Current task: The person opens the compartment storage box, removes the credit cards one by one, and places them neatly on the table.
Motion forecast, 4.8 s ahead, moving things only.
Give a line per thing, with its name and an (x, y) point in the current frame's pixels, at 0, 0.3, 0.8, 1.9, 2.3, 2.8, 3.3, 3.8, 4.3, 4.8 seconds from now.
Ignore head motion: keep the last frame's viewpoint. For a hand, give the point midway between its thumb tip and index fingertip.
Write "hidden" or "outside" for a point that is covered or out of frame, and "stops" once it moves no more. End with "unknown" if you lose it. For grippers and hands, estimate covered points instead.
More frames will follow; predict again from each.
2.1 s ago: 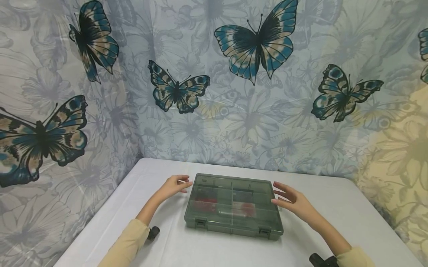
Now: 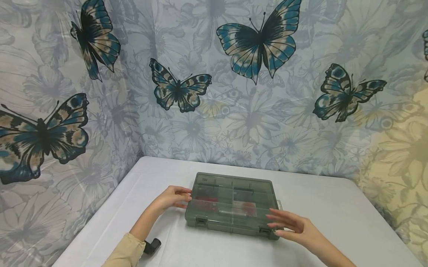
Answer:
right hand: (281, 220) (281, 223) (281, 229) (280, 232) (279, 233) (280, 239) (278, 241) (277, 243) (274, 244) (273, 242)

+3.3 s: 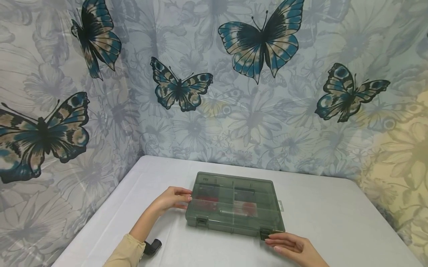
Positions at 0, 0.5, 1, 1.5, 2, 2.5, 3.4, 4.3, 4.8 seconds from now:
right hand: (279, 242) (278, 244) (275, 244) (274, 242) (274, 243) (266, 238) (247, 230) (227, 225) (218, 226)

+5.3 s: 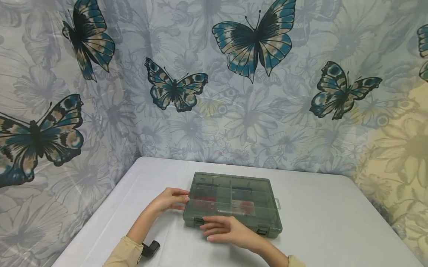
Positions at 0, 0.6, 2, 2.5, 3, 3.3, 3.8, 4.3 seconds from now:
right hand: (212, 229) (208, 230) (207, 229) (207, 228) (207, 228) (208, 236) (208, 233) (208, 230)

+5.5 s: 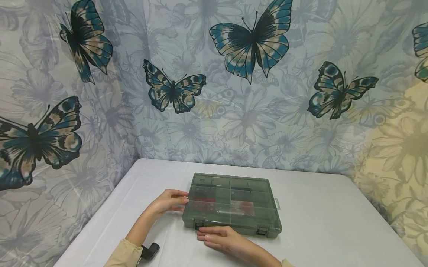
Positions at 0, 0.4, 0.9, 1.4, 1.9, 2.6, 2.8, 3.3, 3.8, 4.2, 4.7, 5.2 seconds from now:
left hand: (193, 198) (193, 198) (194, 198) (194, 198) (194, 195) (198, 195) (198, 195) (196, 201) (195, 205) (195, 204) (195, 197) (195, 185)
right hand: (210, 234) (210, 235) (218, 231) (233, 225) (254, 212) (277, 203) (279, 204) (280, 209) (280, 213) (280, 214) (282, 207) (285, 195)

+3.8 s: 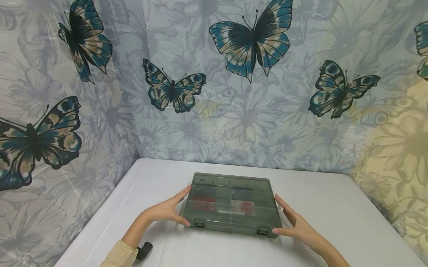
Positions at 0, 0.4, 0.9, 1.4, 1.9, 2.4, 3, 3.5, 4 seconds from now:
left hand: (195, 205) (196, 204) (196, 197) (195, 185) (196, 173) (196, 159) (197, 155) (199, 155) (200, 154)
right hand: (281, 213) (281, 214) (282, 207) (285, 195) (288, 187) (287, 176) (283, 167) (281, 166) (280, 165)

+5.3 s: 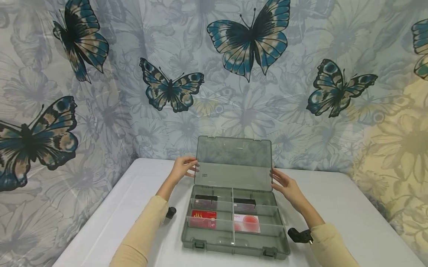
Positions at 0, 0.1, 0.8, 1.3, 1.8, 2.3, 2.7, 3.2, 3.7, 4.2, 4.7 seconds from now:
left hand: (203, 161) (203, 162) (203, 169) (203, 172) (203, 175) (203, 177) (203, 179) (199, 182) (197, 190) (195, 198) (195, 205)
right hand: (279, 177) (279, 178) (279, 184) (278, 187) (278, 189) (278, 189) (278, 190) (279, 188) (280, 188) (277, 190) (271, 200)

